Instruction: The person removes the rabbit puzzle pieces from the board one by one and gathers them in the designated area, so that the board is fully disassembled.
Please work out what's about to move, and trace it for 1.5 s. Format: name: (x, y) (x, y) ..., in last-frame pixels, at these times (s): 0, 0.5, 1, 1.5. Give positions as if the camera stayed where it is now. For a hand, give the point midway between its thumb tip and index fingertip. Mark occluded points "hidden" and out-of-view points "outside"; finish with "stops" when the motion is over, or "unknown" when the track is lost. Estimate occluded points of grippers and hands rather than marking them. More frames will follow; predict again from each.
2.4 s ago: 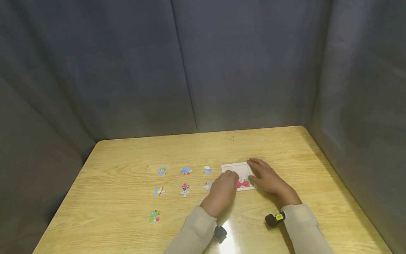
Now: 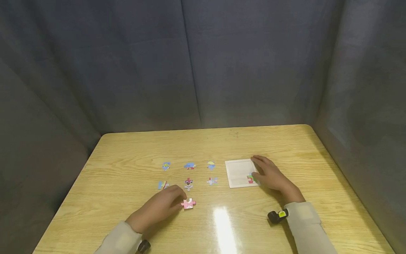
left hand: (186, 198) (186, 199) (186, 200) (195, 194)

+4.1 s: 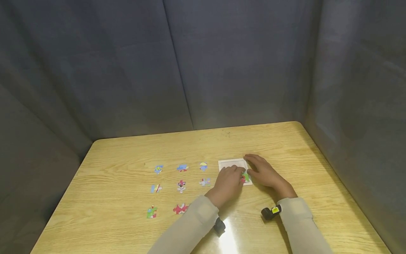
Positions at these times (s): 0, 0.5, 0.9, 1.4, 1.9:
green and red corner puzzle piece: (245, 179) (240, 180) (226, 191) (211, 204) (208, 208)
left hand: (242, 173) (237, 176) (223, 185) (210, 198) (206, 202)

